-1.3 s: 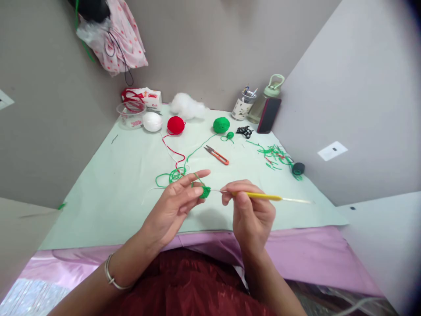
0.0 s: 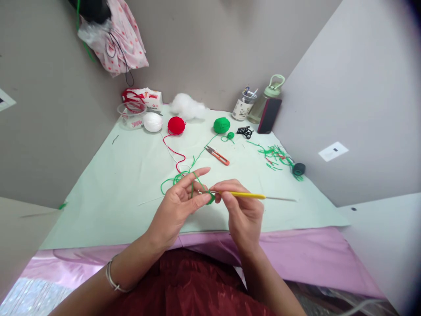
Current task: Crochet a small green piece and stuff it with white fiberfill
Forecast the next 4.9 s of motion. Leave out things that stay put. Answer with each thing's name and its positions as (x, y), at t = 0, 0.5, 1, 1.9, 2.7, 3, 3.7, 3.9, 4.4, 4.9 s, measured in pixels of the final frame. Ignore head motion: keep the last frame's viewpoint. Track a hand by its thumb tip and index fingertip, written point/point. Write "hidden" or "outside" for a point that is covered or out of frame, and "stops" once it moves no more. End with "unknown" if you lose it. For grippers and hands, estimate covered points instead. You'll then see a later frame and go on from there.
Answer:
yellow-handled crochet hook: (249, 195) (233, 215) (250, 186) (249, 226) (254, 199) (256, 200) (254, 186) (261, 199) (256, 211) (224, 232)
small green crochet piece: (210, 197) (210, 198) (210, 195) (206, 194) (208, 193) (202, 190) (208, 195) (205, 194) (204, 191) (206, 189)
left hand: (215, 194)/(210, 170) (212, 187)/(210, 169) (214, 195)/(214, 174) (209, 197)/(212, 184) (213, 194)/(212, 175) (208, 189)/(211, 178) (208, 193)/(213, 179) (207, 193)/(210, 175) (207, 189)/(204, 169) (208, 189)/(208, 174)
right hand: (220, 193)/(211, 190) (218, 192)/(210, 189) (229, 184)/(221, 185) (222, 205)/(210, 200) (223, 193)/(214, 190) (227, 192)/(219, 189) (236, 186)/(224, 190) (232, 194)/(221, 193) (223, 201)/(212, 198) (213, 204)/(202, 199)

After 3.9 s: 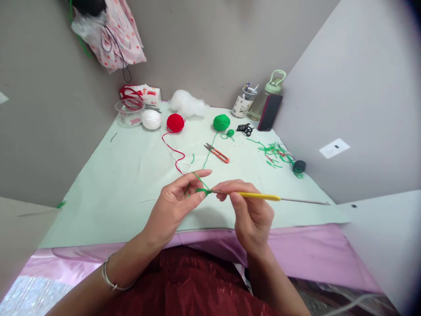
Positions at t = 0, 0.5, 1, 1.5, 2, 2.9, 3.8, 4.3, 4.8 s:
yellow-handled crochet hook: (262, 197) (257, 209) (224, 231) (243, 205) (246, 192) (239, 227) (257, 189) (253, 181) (237, 222)
left hand: (207, 191)/(209, 173) (207, 187)/(204, 166) (208, 187)/(208, 172) (213, 189)/(210, 169) (213, 189)/(216, 176) (210, 191)/(206, 167) (207, 186)/(209, 171) (209, 191)/(213, 174) (209, 185)/(213, 173)
right hand: (232, 192)/(221, 191) (223, 199)/(212, 196) (213, 202)/(202, 196) (216, 192)/(208, 186) (221, 187)/(214, 186) (214, 202)/(203, 195) (233, 187)/(224, 185) (237, 181)/(224, 186) (218, 199)/(210, 191)

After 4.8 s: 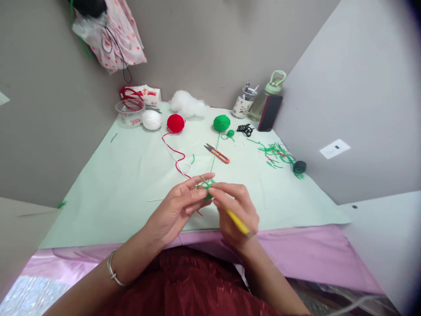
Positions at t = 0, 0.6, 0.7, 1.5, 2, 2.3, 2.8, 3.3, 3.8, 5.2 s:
yellow-handled crochet hook: (237, 222) (230, 227) (262, 194) (260, 201) (255, 193) (226, 226) (249, 183) (252, 215) (251, 192) (248, 183)
small green crochet piece: (208, 195) (206, 189) (205, 187) (207, 193) (210, 195) (205, 193) (210, 193) (205, 191) (208, 193) (211, 194)
left hand: (209, 186)/(213, 174) (212, 186)/(215, 175) (208, 185)/(212, 174) (209, 192)/(212, 178) (212, 192)/(213, 171) (213, 188)/(212, 171) (212, 194)/(215, 178) (210, 193)/(211, 177) stops
right hand: (218, 199)/(210, 191) (219, 197)/(209, 191) (234, 188)/(225, 184) (229, 195)/(216, 192) (232, 188)/(221, 190) (213, 199)/(204, 192) (231, 182)/(222, 184) (220, 202)/(209, 195) (228, 188)/(217, 189) (232, 183)/(223, 185)

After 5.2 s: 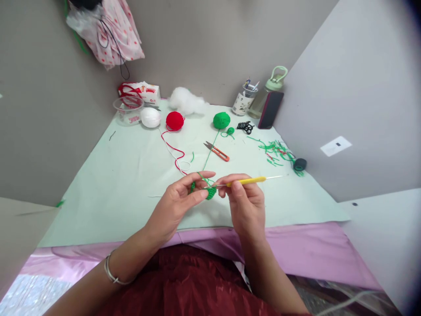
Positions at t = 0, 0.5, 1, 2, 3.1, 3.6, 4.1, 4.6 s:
yellow-handled crochet hook: (249, 181) (248, 220) (255, 190) (264, 208) (262, 189) (240, 220) (254, 181) (253, 182)
right hand: (232, 181)/(223, 183) (221, 202)/(210, 195) (232, 186)/(221, 187) (232, 199)/(220, 192) (239, 186)/(226, 186) (219, 196)/(210, 190) (240, 180)/(229, 182) (236, 183)/(226, 185)

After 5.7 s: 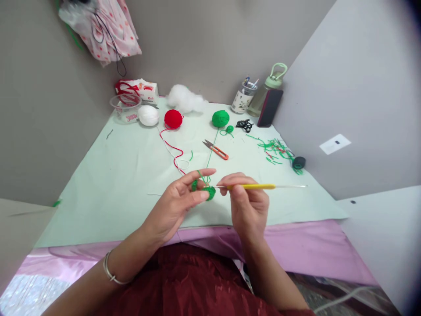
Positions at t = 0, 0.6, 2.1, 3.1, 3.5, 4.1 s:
yellow-handled crochet hook: (257, 186) (254, 185) (258, 210) (250, 184) (258, 188) (250, 188)
right hand: (234, 184)/(223, 186) (234, 183)/(222, 184) (228, 195)/(217, 189) (228, 182)/(218, 181) (234, 186)/(220, 187) (228, 185)/(218, 186)

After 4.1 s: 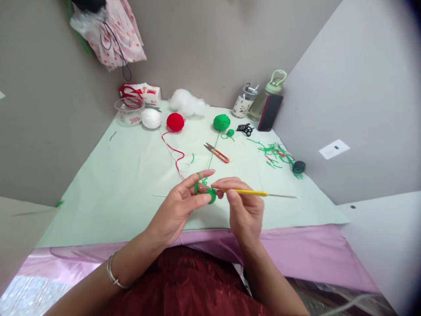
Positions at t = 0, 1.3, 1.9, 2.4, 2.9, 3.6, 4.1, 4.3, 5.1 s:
yellow-handled crochet hook: (251, 192) (238, 130) (232, 133) (230, 135) (229, 135) (232, 134) (232, 134) (231, 134) (286, 159)
small green crochet piece: (210, 196) (218, 136) (218, 140) (215, 143) (214, 143) (216, 142) (215, 142) (216, 143) (286, 182)
left hand: (212, 193)/(210, 170) (270, 267)/(282, 258) (274, 273)/(277, 255) (273, 268)/(280, 235) (263, 263)/(271, 229) (256, 261)/(272, 243) (256, 263)/(268, 234) (253, 274)/(273, 258) (213, 192)/(217, 201)
right hand: (230, 189)/(219, 189) (224, 124)/(223, 128) (221, 127)/(220, 132) (217, 131)/(216, 135) (217, 131)/(216, 135) (219, 129)/(217, 134) (219, 129)/(217, 134) (219, 129)/(218, 134) (282, 157)/(276, 164)

